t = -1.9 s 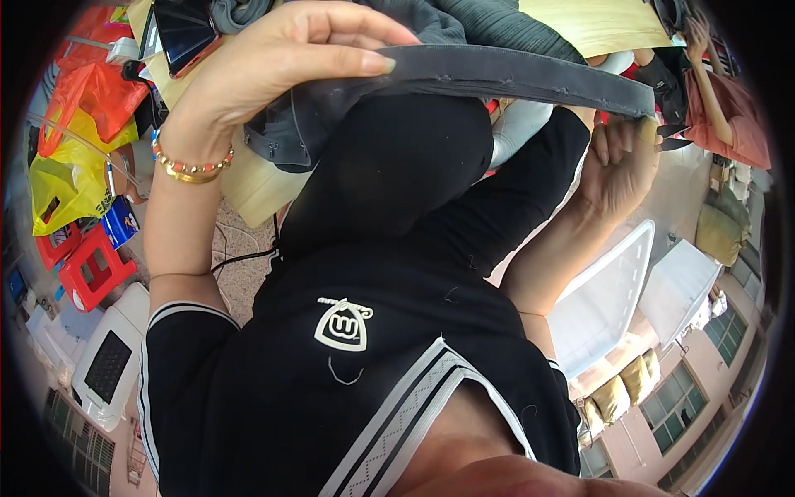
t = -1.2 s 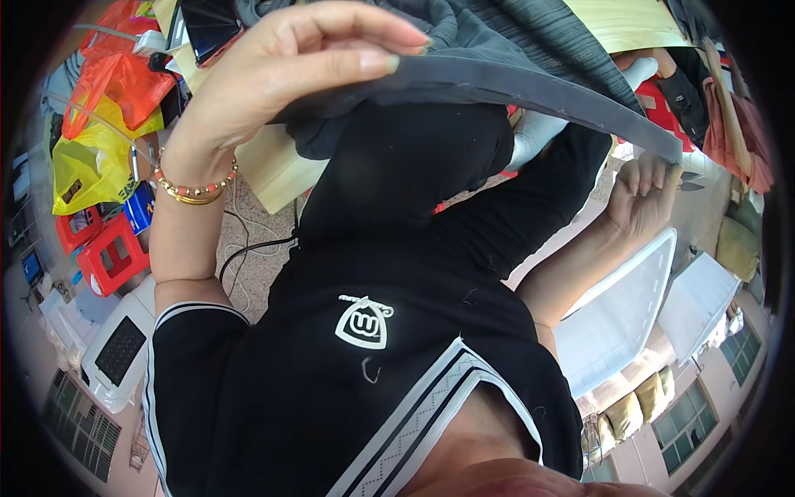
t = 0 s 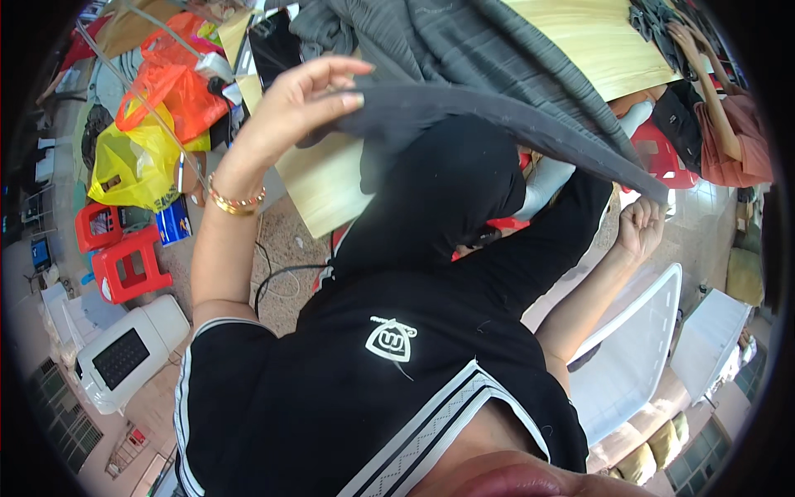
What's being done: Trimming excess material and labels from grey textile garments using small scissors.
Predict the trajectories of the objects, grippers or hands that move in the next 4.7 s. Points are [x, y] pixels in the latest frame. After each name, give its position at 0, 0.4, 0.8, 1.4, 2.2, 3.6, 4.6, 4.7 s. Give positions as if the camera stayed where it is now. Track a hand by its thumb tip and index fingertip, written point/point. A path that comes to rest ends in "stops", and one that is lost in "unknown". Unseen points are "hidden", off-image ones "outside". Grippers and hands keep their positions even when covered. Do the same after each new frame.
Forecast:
grey garment with eyelet and hook bands: [497, 89] [505, 98] [494, 107] [491, 108] [479, 88] [624, 186] [568, 248] [570, 253]
left hand: [353, 100]/[368, 72] [352, 85]/[357, 76] [328, 98]/[333, 91] [341, 114]/[340, 106] [336, 3]/outside [608, 182]/[615, 188] [646, 48]/[640, 15] [625, 62]/[625, 31]
right hand: [665, 207]/[659, 211] [645, 210]/[639, 216] [640, 206]/[632, 215] unknown

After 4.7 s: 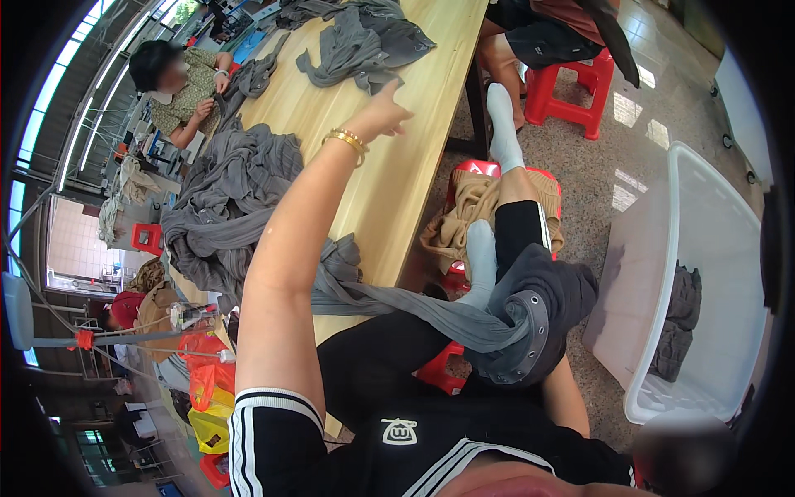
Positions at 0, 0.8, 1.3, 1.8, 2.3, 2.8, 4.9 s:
grey garment with eyelet and hook bands: [528, 317] [522, 315] [501, 298] [468, 272] [381, 251] [297, 158] [522, 282]
left hand: [413, 113]/[393, 81] [506, 351]/[505, 330] [468, 311]/[480, 293] [398, 341]/[431, 278] [359, 260]/[386, 217] [202, 93]/[212, 89] [390, 368]/[425, 315]
right hand: [511, 289]/[514, 261] [505, 295]/[500, 274] [516, 307]/[507, 291] [508, 314]/[502, 302] [510, 327]/[501, 315] [514, 320]/[501, 306] [592, 424]/[581, 421]

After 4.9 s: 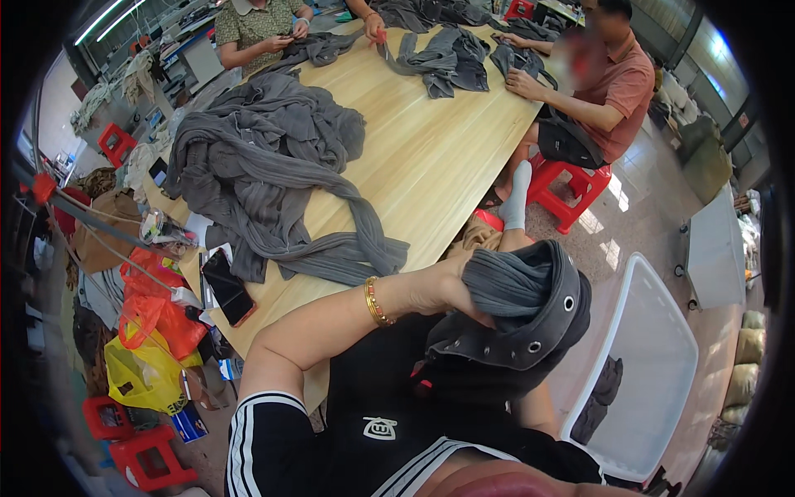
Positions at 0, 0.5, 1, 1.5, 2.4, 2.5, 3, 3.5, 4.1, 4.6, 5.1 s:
grey garment with eyelet and hook bands: [515, 311] [528, 274] [432, 62] [376, 80] [376, 80] [376, 80] [376, 80] [376, 80] hidden hidden hidden
grey garment with eyelet and hook bands: [261, 186] [261, 186] [261, 186] [261, 186] [288, 201] [282, 194] [267, 204] [250, 251] [304, 308] [336, 282] [338, 283]
small thread snips: hidden hidden [506, 294] [503, 297] [499, 298] [498, 297] [496, 304] [493, 304] [503, 300] [499, 291] [407, 252]
left hand: [482, 327]/[518, 290] [508, 281]/[534, 239] outside [347, 148]/[337, 120] [264, 131]/[249, 123] [257, 137]/[236, 141] [240, 133]/[240, 138] [324, 297]/[320, 292] [282, 228]/[276, 227] [303, 257]/[287, 238] [302, 270]/[300, 261]
right hand: [525, 454]/[516, 450] [504, 282]/[494, 278] [498, 297]/[486, 291] [493, 301]/[482, 295] [492, 302]/[482, 297] [490, 301]/[479, 297] [487, 307]/[476, 303] [485, 307]/[475, 304] [496, 302]/[482, 297] [488, 300]/[476, 292] [392, 267]/[393, 252]

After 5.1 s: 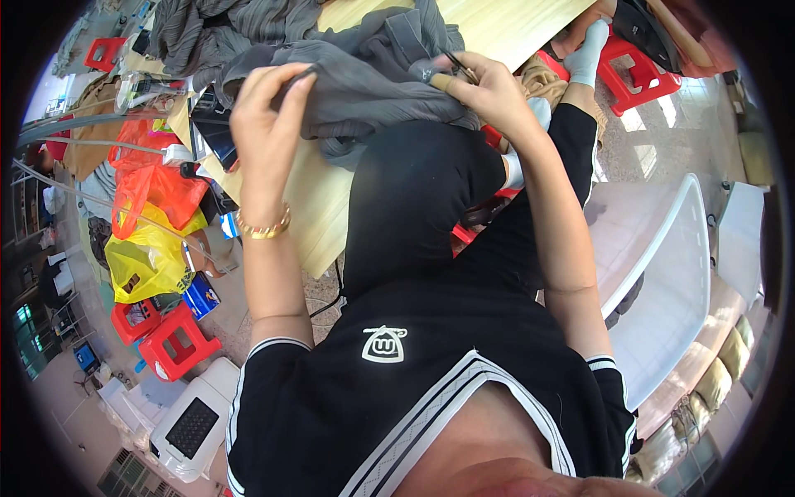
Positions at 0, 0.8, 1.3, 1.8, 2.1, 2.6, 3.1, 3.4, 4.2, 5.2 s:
grey garment with eyelet and hook bands: [360, 87] [396, 125] [415, 112] [413, 155] [408, 168] [417, 158] [406, 159] [408, 164] [403, 157] [399, 151]
small thread snips: [457, 66] [613, 88] [628, 79] [613, 91] [569, 95] [502, 165] [493, 176] [459, 182] [396, 174] [396, 175]
left hand: [308, 81]/[305, 70] [331, 89]/[328, 75] [329, 111]/[318, 108] [361, 191]/[376, 137] [345, 203]/[360, 148] [370, 192]/[376, 158] [359, 184]/[356, 177] [345, 183]/[351, 169] [343, 178]/[346, 166] [345, 173]/[348, 161]
right hand: [437, 82]/[437, 66] [596, 84]/[593, 83] [612, 74]/[603, 67] [599, 87]/[590, 73] [546, 104]/[536, 80] [465, 178]/[457, 134] [457, 186]/[451, 140] [453, 195]/[442, 137] [415, 197]/[406, 163] [419, 192]/[402, 161]

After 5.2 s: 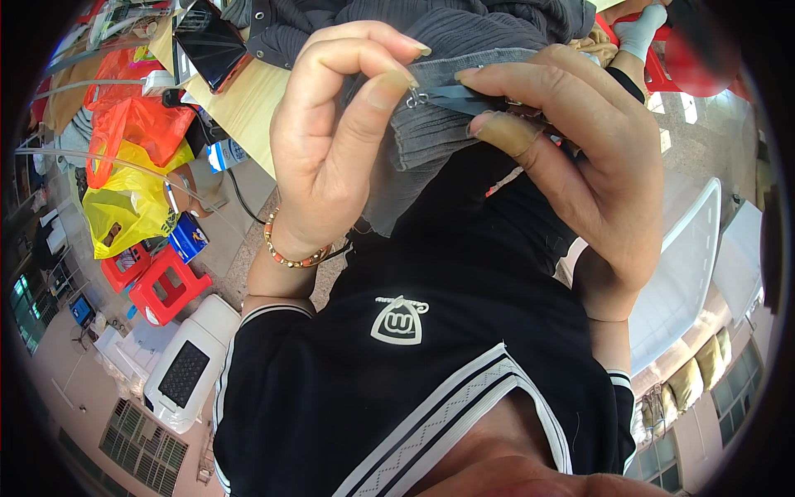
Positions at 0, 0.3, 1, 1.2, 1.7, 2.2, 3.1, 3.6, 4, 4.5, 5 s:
grey garment with eyelet and hook bands: [447, 75] [444, 69] [449, 72] [463, 76] [515, 62] [515, 66] [511, 71] [510, 61] [500, 65] [515, 58] [504, 54]
small thread snips: [470, 101] [457, 102] [456, 103] [503, 110] [600, 136] [564, 122] [554, 126] [547, 125] [545, 125] [543, 125] [524, 91]
left hand: [395, 85]/[401, 68] [396, 85]/[403, 69] [397, 88]/[405, 71] [379, 128]/[382, 115] [463, 91]/[484, 60] [470, 86]/[470, 78] [482, 92]/[477, 72] [458, 81]/[481, 73] [444, 92]/[449, 73] [471, 85]/[495, 81] [466, 56]/outside
right hand: [498, 132]/[485, 83] [486, 133]/[476, 81] [474, 132]/[467, 86] [526, 137]/[522, 86] [596, 162]/[594, 105] [558, 144]/[567, 91] [552, 149]/[557, 97] [545, 150]/[553, 95] [542, 152]/[548, 94] [542, 150]/[549, 92] [538, 128]/[529, 56]

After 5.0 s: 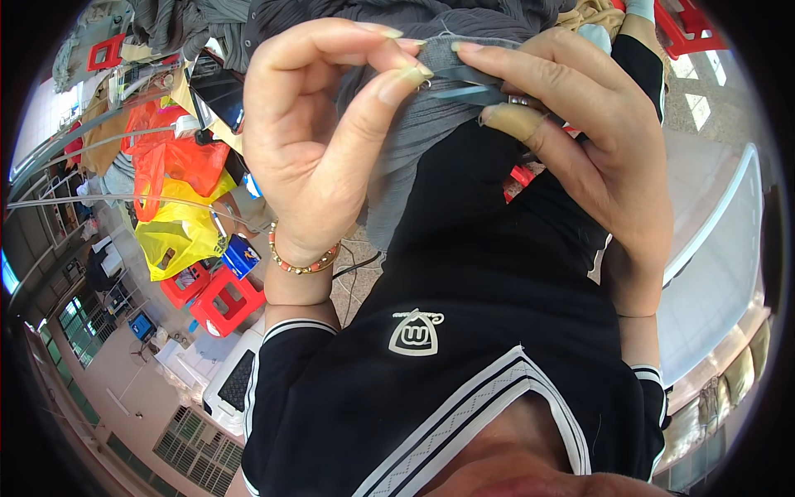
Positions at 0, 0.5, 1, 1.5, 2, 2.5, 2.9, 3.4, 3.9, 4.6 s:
grey garment with eyelet and hook bands: [435, 62] [438, 78] [421, 103] [426, 102] [434, 96] [440, 91] [432, 94] [426, 93] [430, 102] [491, 58]
small thread snips: [475, 91] [479, 85] [551, 92] [522, 100] [518, 112] [515, 107] [502, 113] [452, 135] [534, 111] [579, 108]
left hand: [397, 77]/[365, 29] [405, 77]/[373, 22] [330, 184]/[317, 135] [375, 153]/[369, 119] [416, 140]/[410, 125] [433, 160]/[422, 114] [417, 152]/[419, 135] [392, 138]/[397, 125] [381, 143]/[380, 136] [448, 100]/[463, 83]
right hand: [504, 125]/[465, 54] [512, 112]/[481, 57] [553, 125]/[535, 64] [521, 122]/[498, 66] [525, 145]/[501, 75] [524, 144]/[498, 75] [512, 146]/[484, 80] [491, 161]/[442, 104] [555, 141]/[530, 79] [576, 133]/[572, 74]

